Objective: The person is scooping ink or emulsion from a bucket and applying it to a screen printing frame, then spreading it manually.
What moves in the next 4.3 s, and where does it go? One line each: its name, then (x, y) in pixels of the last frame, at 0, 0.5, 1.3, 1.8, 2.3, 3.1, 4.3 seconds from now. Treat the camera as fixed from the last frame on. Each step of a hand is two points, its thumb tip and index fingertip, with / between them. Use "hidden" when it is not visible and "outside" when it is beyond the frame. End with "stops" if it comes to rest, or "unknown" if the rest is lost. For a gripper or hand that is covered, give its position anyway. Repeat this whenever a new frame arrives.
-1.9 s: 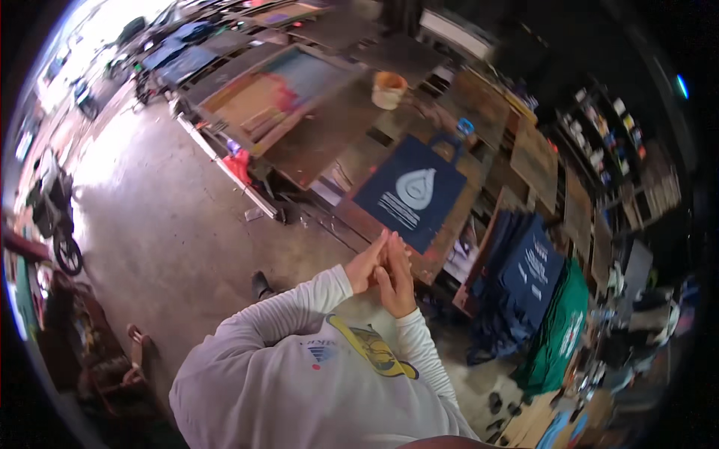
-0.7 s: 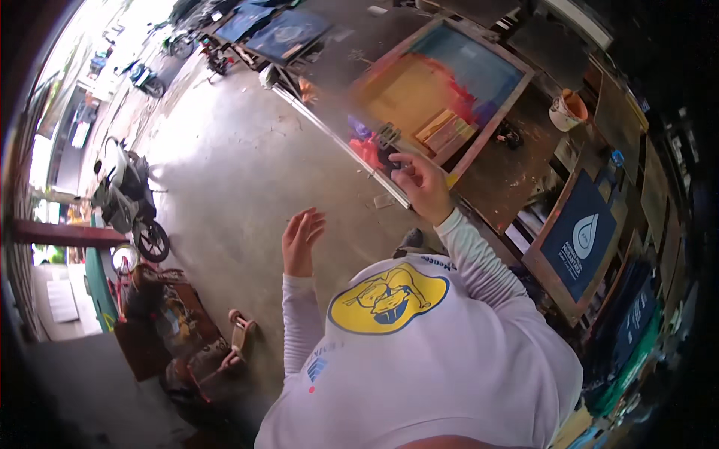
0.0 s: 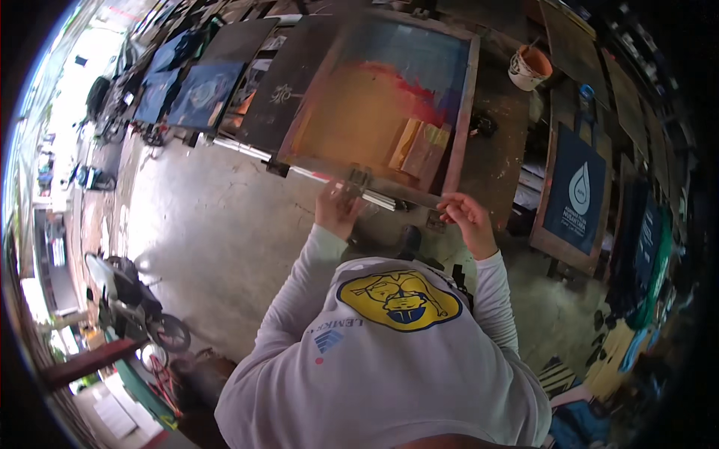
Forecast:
wooden screen printing frame: (388, 103) (394, 94) (385, 83) (402, 85) (408, 95) (422, 58) (611, 274)
wooden squeegee: (419, 149) (419, 149) (419, 149) (419, 149) (428, 141) (433, 141) (549, 349)
left hand: (332, 181)/(344, 183) (345, 185)/(358, 194) (261, 117)/(272, 129) (334, 91)/(328, 78) (342, 45)/(343, 58) outside/(326, 11) (631, 234)/(611, 220)
right hand: (453, 207)/(445, 197) (374, 173)/(358, 175) (357, 163)/(348, 158) (353, 169)/(343, 165) (358, 183)/(350, 179) (352, 177)/(351, 175) (504, 329)/(504, 325)

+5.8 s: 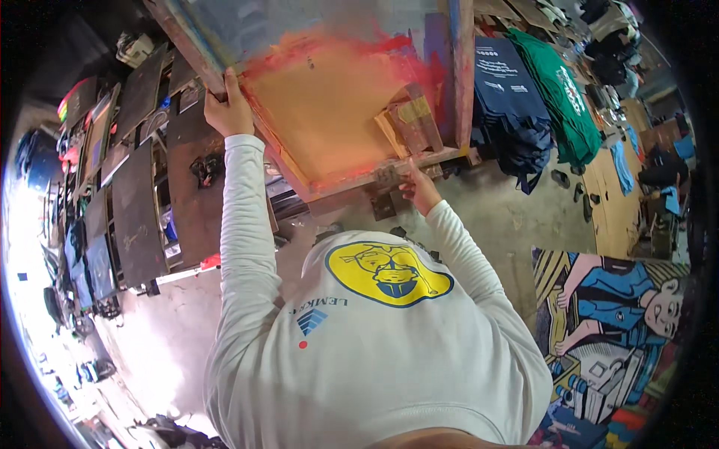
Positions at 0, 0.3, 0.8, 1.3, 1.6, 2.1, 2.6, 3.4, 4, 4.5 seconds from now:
wooden screen printing frame: (343, 62) (342, 61) (341, 52) (333, 42) (334, 37) (330, 33) (335, 46) (341, 81) (336, 85) (339, 94)
wooden squeegee: (410, 126) (425, 126) (428, 126) (435, 116) (451, 112) (498, 107) (453, 107) (415, 126) (406, 127) (398, 116)
left hand: (230, 70)/(225, 74) (237, 72)/(227, 82) (239, 67)/(228, 79) (237, 73)/(227, 82) (236, 76)/(231, 88) (238, 85)/(224, 96) (235, 98)/(227, 108) (242, 66)/(232, 85) (254, 85)/(247, 105) (265, 94)/(259, 114)
right hand: (408, 164)/(401, 177) (472, 114)/(473, 121) (452, 32)/(445, 33) (440, 32)/(439, 37) (441, 34)/(442, 40) (450, 41)/(452, 43) (459, 45)/(457, 44) (429, 31)/(434, 38) (411, 46)/(418, 54) (406, 60)/(415, 69)

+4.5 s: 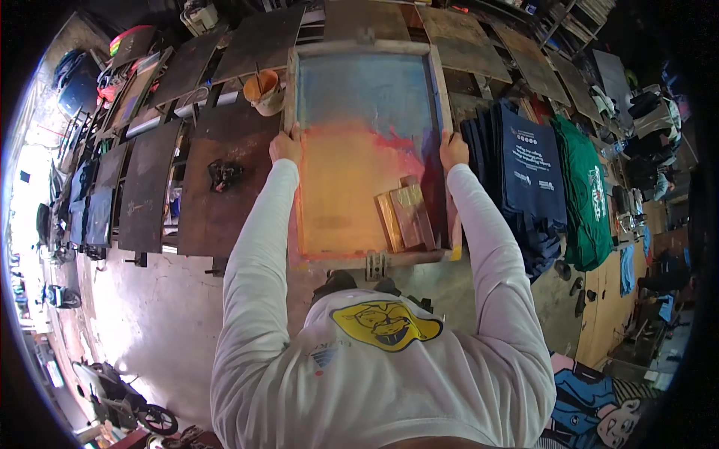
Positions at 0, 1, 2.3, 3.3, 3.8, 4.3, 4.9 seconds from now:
wooden screen printing frame: (368, 146) (372, 158) (370, 155) (369, 161) stops
left hand: (298, 124)/(287, 140) (309, 140)/(299, 151) (319, 191)/(301, 174) (317, 188)/(297, 174) (317, 187)/(297, 172) (321, 191)/(299, 175) (329, 196)/(305, 175)
right hand: (444, 129)/(451, 140) (436, 145)/(443, 156) (436, 192)/(443, 182) unknown

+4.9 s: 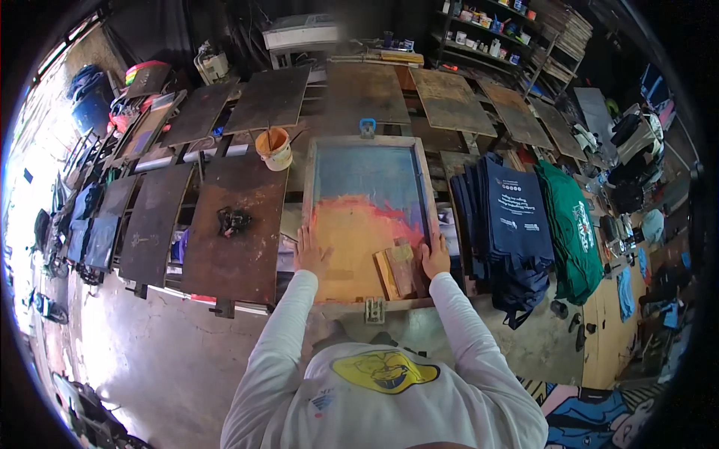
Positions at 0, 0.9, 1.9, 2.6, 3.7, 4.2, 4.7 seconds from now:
left hand: (330, 248)/(309, 227) (385, 243)/(370, 217) (431, 229)/(416, 212) (331, 249)/(309, 233) (404, 241)/(402, 237) (383, 268)/(381, 261) (308, 266)/(308, 264)
right hand: (427, 241)/(437, 230) (544, 436)/(560, 432) (621, 360)/(633, 346) (425, 254)/(434, 235) (440, 254)/(442, 247) stops

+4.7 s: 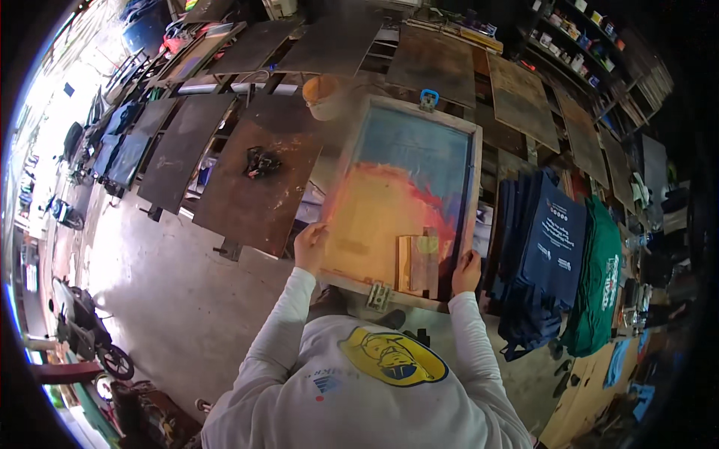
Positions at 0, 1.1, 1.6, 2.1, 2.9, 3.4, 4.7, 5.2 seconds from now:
small bucket of orange ink: (324, 98) (324, 95) (351, 187) (400, 262) (401, 284) (357, 262) (356, 259) (356, 238)
long ink spatula: hidden (318, 82) (344, 131) (415, 280) (461, 303) (377, 274) (360, 278) (386, 276)
left hand: (325, 230)/(326, 227) (338, 111)/(316, 99) (341, 218)/(333, 171) (385, 283)/(380, 227) (387, 299)/(381, 248) (356, 284)/(350, 232) (350, 281)/(352, 230) (366, 264)/(338, 213)
right hand: (466, 257)/(470, 250) (437, 303)/(438, 297) (408, 249)/(423, 232) (421, 283)/(426, 274) (459, 285)/(462, 282) (415, 264)/(417, 260) (394, 260)/(394, 255) (406, 266)/(414, 256)

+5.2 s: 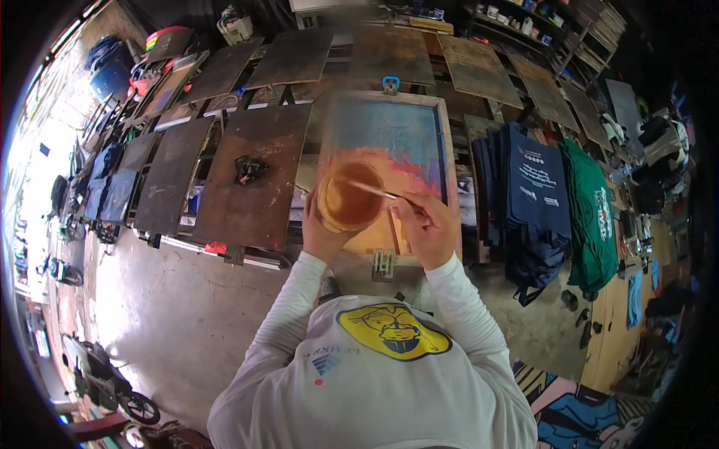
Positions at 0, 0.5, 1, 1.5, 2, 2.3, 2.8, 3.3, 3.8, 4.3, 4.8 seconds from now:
small bucket of orange ink: (349, 196) (333, 173) (342, 182) (343, 190) (373, 219) (380, 224) (345, 233) (303, 208) (273, 212) (263, 298) (243, 357)
long ink spatula: (380, 192) (337, 207) (325, 210) (373, 211) (438, 176) (445, 168) (376, 132) (366, 133) (296, 235) (286, 319) (269, 383)
left hand: (364, 225)/(329, 184) (346, 193)/(301, 167) (346, 198)/(306, 177) (364, 215)/(319, 189) (386, 243)/(365, 221) (393, 256)/(378, 232) (325, 233)/(345, 215) (282, 203)/(299, 187) (238, 214)/(248, 198) (229, 309)/(234, 289) (215, 373)/(218, 352)
right hand: (398, 205)/(402, 195) (364, 234)/(363, 232) (334, 231)/(331, 236) (409, 243)/(400, 244) (451, 224)/(441, 221) (439, 214)/(430, 209) (390, 184)/(381, 179) (367, 186)/(364, 175) (329, 263)/(326, 263) (312, 337)/(302, 322) (287, 392)/(286, 385)

